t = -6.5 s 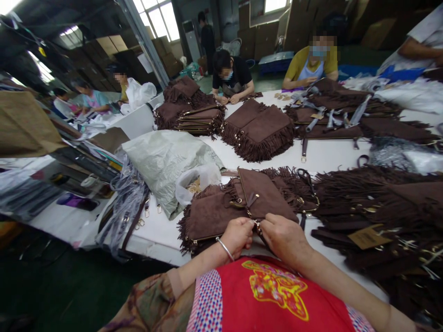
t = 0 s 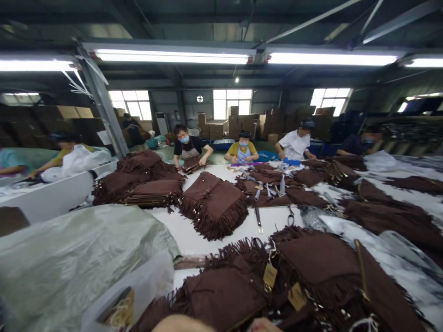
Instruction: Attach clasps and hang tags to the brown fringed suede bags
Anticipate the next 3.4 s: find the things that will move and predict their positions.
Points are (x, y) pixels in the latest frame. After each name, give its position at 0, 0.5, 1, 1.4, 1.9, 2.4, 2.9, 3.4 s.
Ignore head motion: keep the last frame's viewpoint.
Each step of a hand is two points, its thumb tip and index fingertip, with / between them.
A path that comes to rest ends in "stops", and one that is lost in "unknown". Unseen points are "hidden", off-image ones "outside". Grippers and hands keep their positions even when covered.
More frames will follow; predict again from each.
brown fringed suede bag: (225, 290) (225, 290) (225, 290) (222, 301) (219, 302) (207, 316) (218, 322) (220, 325)

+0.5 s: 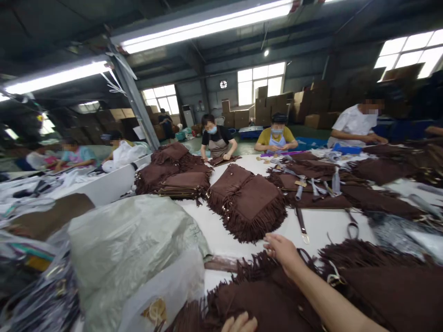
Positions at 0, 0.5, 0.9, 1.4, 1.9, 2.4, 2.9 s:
brown fringed suede bag: (256, 304) (256, 304) (265, 328) (262, 329) outside outside outside
right hand: (266, 237)/(265, 236) (262, 218)/(259, 220) outside/(273, 319) outside/(287, 328) outside outside outside

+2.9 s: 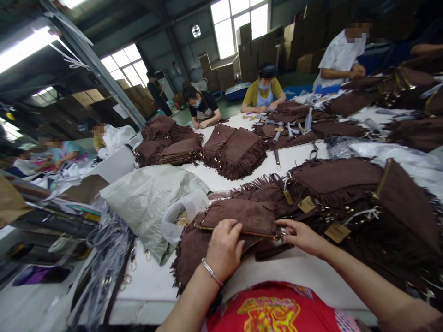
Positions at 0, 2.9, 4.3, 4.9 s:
brown fringed suede bag: (241, 218) (248, 215) (248, 215) (247, 210)
left hand: (240, 243)/(242, 229) (172, 217)/(176, 217) (268, 278)/(272, 278) (231, 234)/(236, 236)

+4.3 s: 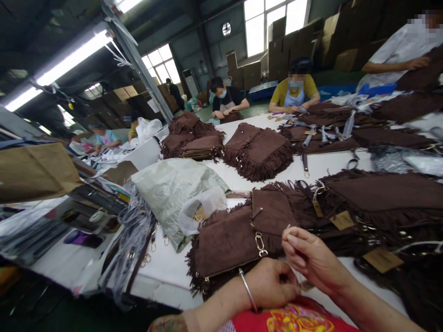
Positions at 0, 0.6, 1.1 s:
brown fringed suede bag: (274, 218) (272, 214) (269, 209)
left hand: (296, 291)/(300, 292) (253, 236)/(257, 239) (255, 232)/(259, 239)
right hand: (286, 237)/(284, 242) (271, 237)/(271, 245) (265, 233)/(266, 241)

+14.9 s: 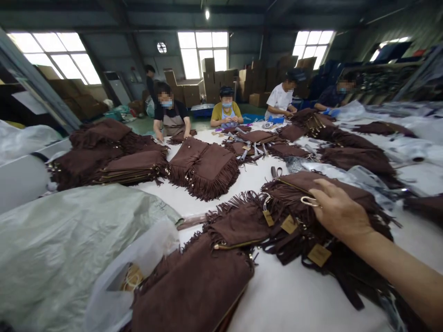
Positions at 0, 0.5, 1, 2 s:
brown fringed suede bag: (240, 224) (231, 231) (223, 243) outside
right hand: (310, 204)/(306, 200) (251, 230)/(246, 229) (238, 229)/(245, 219) outside

